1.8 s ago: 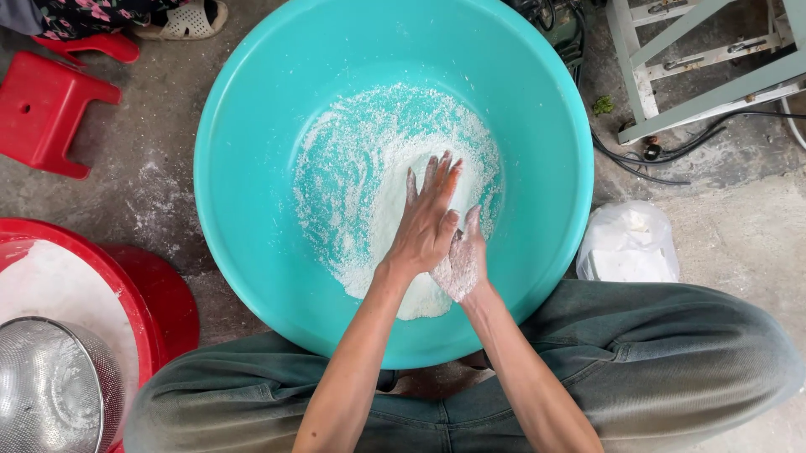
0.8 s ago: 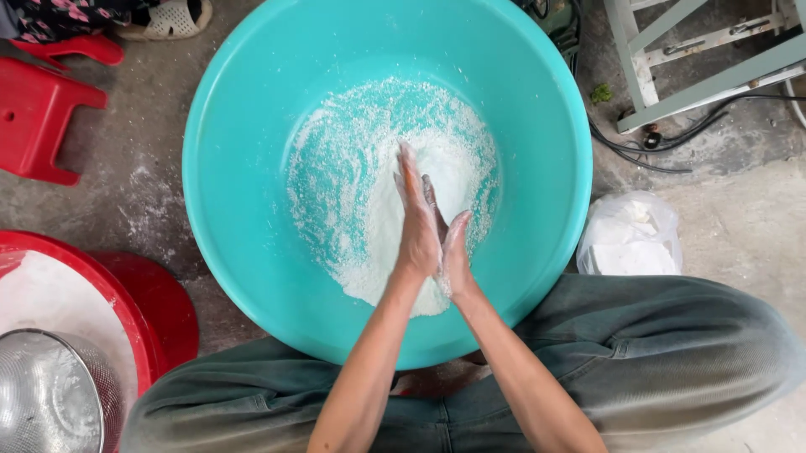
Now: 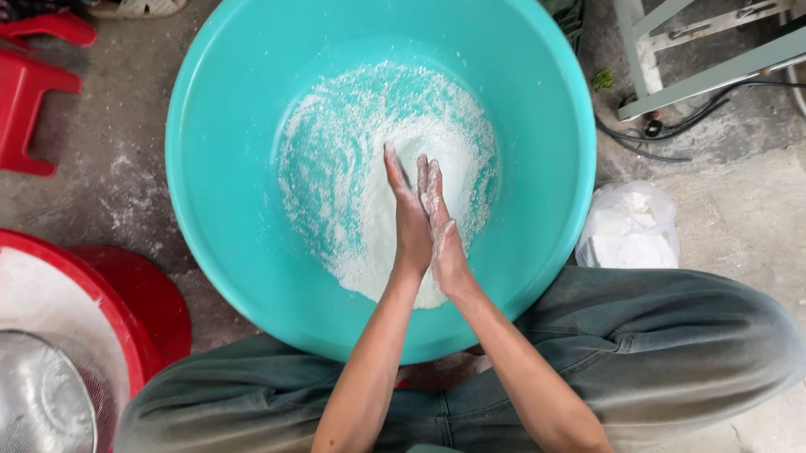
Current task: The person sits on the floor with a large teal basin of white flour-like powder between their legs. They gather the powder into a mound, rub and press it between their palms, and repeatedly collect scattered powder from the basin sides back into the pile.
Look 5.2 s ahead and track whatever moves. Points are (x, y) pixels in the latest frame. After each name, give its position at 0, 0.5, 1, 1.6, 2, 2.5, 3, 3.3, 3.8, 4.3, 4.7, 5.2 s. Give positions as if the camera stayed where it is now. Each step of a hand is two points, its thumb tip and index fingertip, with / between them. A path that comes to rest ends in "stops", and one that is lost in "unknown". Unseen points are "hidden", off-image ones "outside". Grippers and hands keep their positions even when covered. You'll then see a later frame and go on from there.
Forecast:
left hand: (416, 180)/(388, 147) (417, 176)/(402, 147) (369, 215)/(368, 188) (388, 287)/(377, 273) (386, 200)/(401, 184) (429, 203)/(432, 166) (456, 214)/(457, 168) (472, 234)/(471, 192) (474, 243)/(478, 190) (418, 221)/(458, 206) (456, 222)/(460, 184) (494, 246)/(497, 182)
right hand: (452, 220)/(434, 170) (492, 164)/(479, 128) (451, 250)/(463, 214) (426, 276)/(435, 257) (465, 203)/(431, 190) (463, 204)/(429, 188) (486, 194)/(441, 178) (502, 188)/(459, 168) (485, 188)/(446, 168) (483, 189)/(433, 175) (481, 191)/(443, 180) (485, 229)/(486, 180)

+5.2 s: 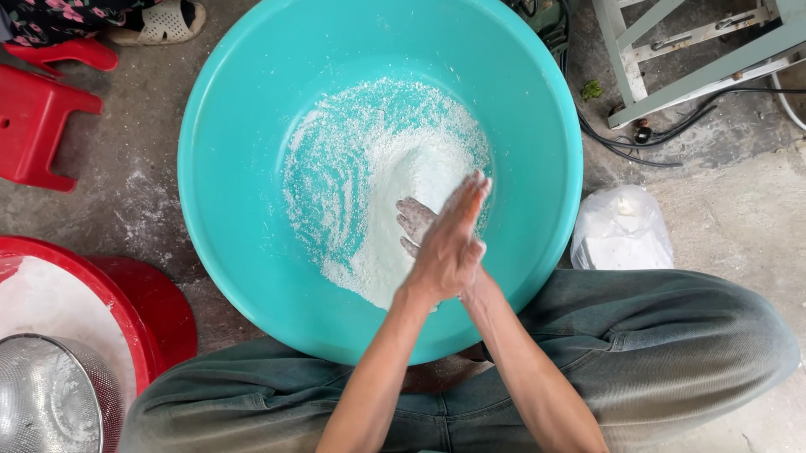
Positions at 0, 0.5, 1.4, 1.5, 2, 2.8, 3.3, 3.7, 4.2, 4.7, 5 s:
pile of white powder: (413, 218) (417, 219) (418, 218) (416, 218) (415, 216) (411, 242) (414, 227) stops
left hand: (481, 245)/(484, 185) (466, 227)/(469, 169) (449, 201)/(439, 148) (446, 213)/(433, 160) (438, 191)/(415, 147) (370, 164)/(367, 137) (373, 311)/(365, 276) (396, 281)/(376, 276) (388, 223)/(408, 206) (438, 231)/(440, 202) (451, 231)/(444, 191)
right hand: (475, 231)/(476, 185) (452, 211)/(428, 191) (474, 203)/(421, 195) (482, 198)/(440, 174) (477, 203)/(437, 184) (454, 227)/(472, 198) (448, 312)/(452, 279) (431, 277)/(452, 278) (433, 240)/(410, 209) (451, 206)/(412, 205) (470, 209)/(427, 197)

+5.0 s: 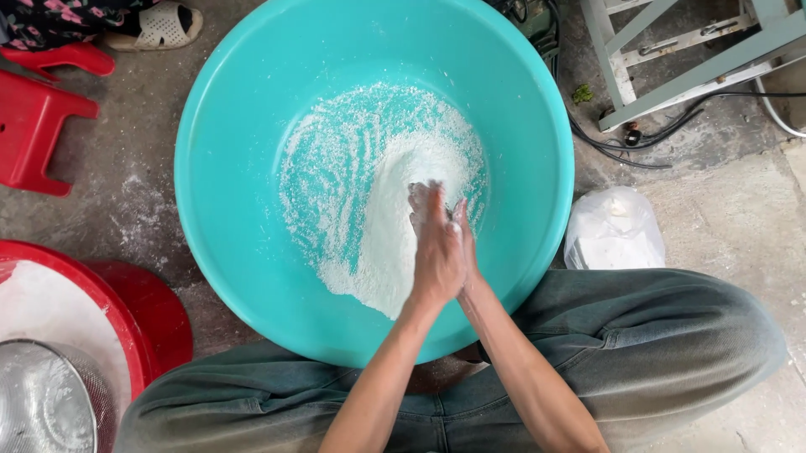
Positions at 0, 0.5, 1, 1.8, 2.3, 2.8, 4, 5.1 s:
pile of white powder: (409, 220) (405, 220) (408, 219) (424, 218) (418, 214) (418, 216) (407, 239) (406, 230)
left hand: (448, 222)/(441, 184) (442, 204)/(435, 160) (433, 219)/(429, 165) (404, 219)/(419, 162) (459, 244)/(457, 178) (480, 247)/(479, 185) (367, 216)/(357, 188) (387, 215)/(410, 206)
right hand: (465, 203)/(423, 194) (465, 203)/(423, 193) (472, 199)/(413, 191) (479, 199)/(426, 182) (461, 206)/(422, 192) (474, 202)/(437, 188) (446, 262)/(460, 228) (408, 238)/(410, 211)

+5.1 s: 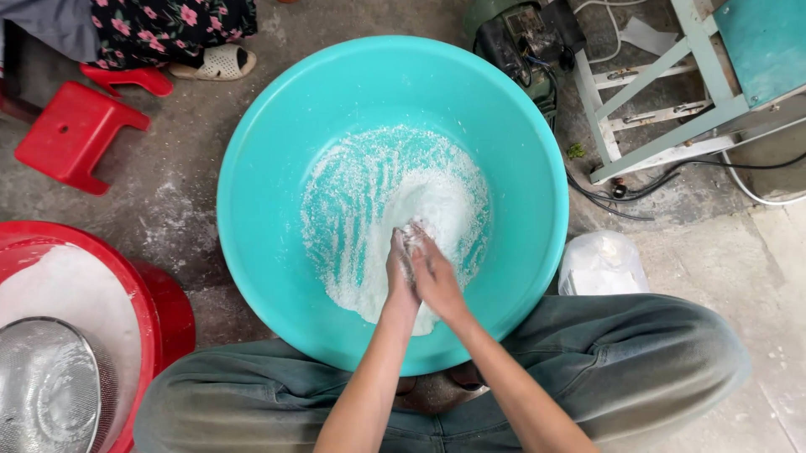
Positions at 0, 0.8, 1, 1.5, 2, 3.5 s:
left hand: (395, 234)/(416, 228) (417, 223)/(409, 203) (450, 251)/(434, 217) (422, 218)/(404, 187) (403, 200)/(392, 181) (454, 219)/(451, 189)
right hand: (415, 251)/(417, 229) (458, 238)/(418, 231) (470, 231)/(430, 223) (454, 246)/(418, 235) (455, 216)/(443, 196) (448, 213)/(419, 215)

